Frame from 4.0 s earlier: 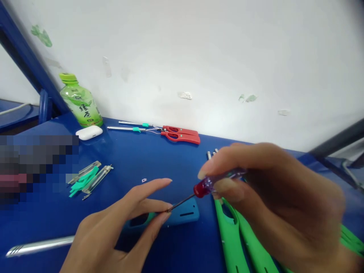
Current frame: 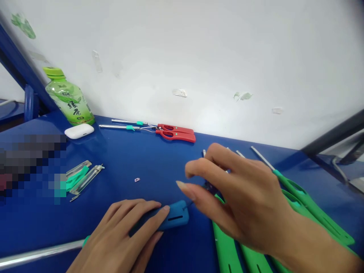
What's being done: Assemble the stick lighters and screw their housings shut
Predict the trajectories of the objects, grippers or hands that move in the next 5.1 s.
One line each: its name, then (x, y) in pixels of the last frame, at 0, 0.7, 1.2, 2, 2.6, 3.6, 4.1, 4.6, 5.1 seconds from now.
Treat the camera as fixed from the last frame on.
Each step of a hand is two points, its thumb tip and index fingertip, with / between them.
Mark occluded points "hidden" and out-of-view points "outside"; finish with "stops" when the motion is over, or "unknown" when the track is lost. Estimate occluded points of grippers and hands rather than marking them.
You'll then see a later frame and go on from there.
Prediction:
screwdriver with clear purple and red handle: (207, 188) (200, 183) (198, 192) (197, 190) (193, 198) (192, 190) (195, 187) (195, 190) (194, 190)
left hand: (155, 230)/(168, 211) (154, 230)/(168, 213) (153, 227)/(170, 207) (154, 228)/(169, 212) (154, 228)/(170, 208) (154, 230)/(168, 212) (155, 228)/(169, 211) (163, 236)/(172, 210) (150, 229)/(170, 211)
right hand: (183, 175)/(188, 185) (182, 189)/(183, 180) (171, 213)/(192, 206) (200, 194)/(162, 174) (201, 195)/(162, 189) (209, 188)/(170, 177) (184, 193)/(187, 189) (180, 197)/(188, 191) (181, 202)/(183, 194)

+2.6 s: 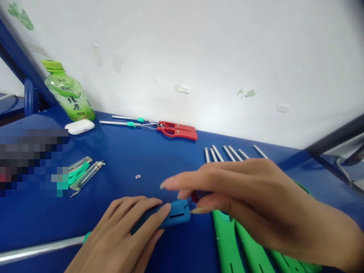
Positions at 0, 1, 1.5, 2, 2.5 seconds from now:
screwdriver with clear purple and red handle: (196, 196) (195, 188) (198, 185) (198, 188) (198, 188)
left hand: (155, 225)/(171, 206) (154, 227)/(169, 209) (156, 225)/(170, 208) (164, 233)/(173, 208) (151, 226)/(171, 209)
right hand: (204, 194)/(164, 186) (213, 187)/(172, 175) (187, 191)/(190, 187) (183, 195)/(190, 189) (184, 200)/(185, 192)

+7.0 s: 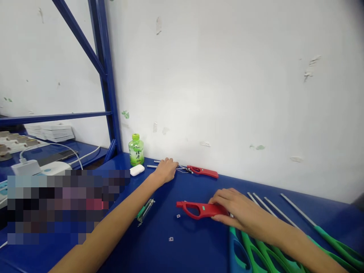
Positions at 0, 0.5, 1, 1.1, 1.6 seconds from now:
red housing half with open interior: (204, 212) (195, 247) (192, 240) stops
red housing cover with sticker: (204, 209) (194, 243) (210, 192) (210, 192) (208, 195)
metal lighter tube with wires and igniter: (161, 168) (171, 164) (158, 193) (158, 201) (161, 229)
left hand: (179, 174)/(177, 166) (177, 172)/(175, 163) (153, 190)/(159, 197) (153, 197)/(160, 205) (157, 226)/(167, 231)
right hand: (210, 217)/(210, 211) (203, 258)/(200, 240) (215, 203)/(213, 195) (215, 200)/(215, 193) (195, 265)/(198, 236)

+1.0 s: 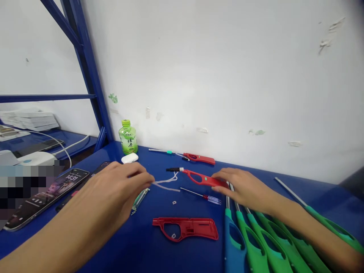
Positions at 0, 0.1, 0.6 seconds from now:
metal lighter tube with wires and igniter: (149, 182) (150, 190) (153, 219)
left hand: (143, 179)/(151, 186) (143, 187)/(152, 193) (149, 216)/(161, 219)
right hand: (210, 189)/(209, 181) (210, 186)/(210, 179) (190, 248)/(193, 221)

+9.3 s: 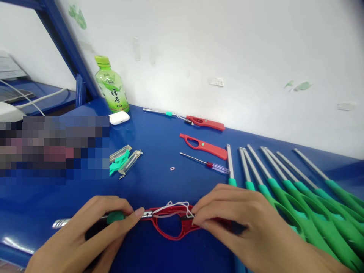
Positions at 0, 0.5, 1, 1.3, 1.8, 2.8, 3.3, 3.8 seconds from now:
right hand: (198, 213)/(194, 230) (203, 226)/(195, 239) (193, 221)/(191, 222) (197, 219)/(192, 221) (203, 221)/(194, 223) (203, 223)/(195, 235) (208, 220)/(199, 240) (202, 221)/(200, 235)

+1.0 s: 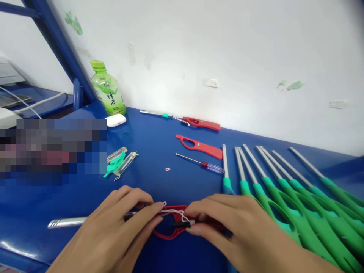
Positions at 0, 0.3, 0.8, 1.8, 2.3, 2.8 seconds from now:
left hand: (148, 221)/(164, 210) (135, 225)/(159, 212) (137, 226)/(160, 208) unknown
right hand: (186, 221)/(184, 222) (191, 219)/(186, 221) (195, 220)/(188, 223) (196, 223)/(189, 235) (202, 220)/(193, 239) (197, 221)/(194, 234)

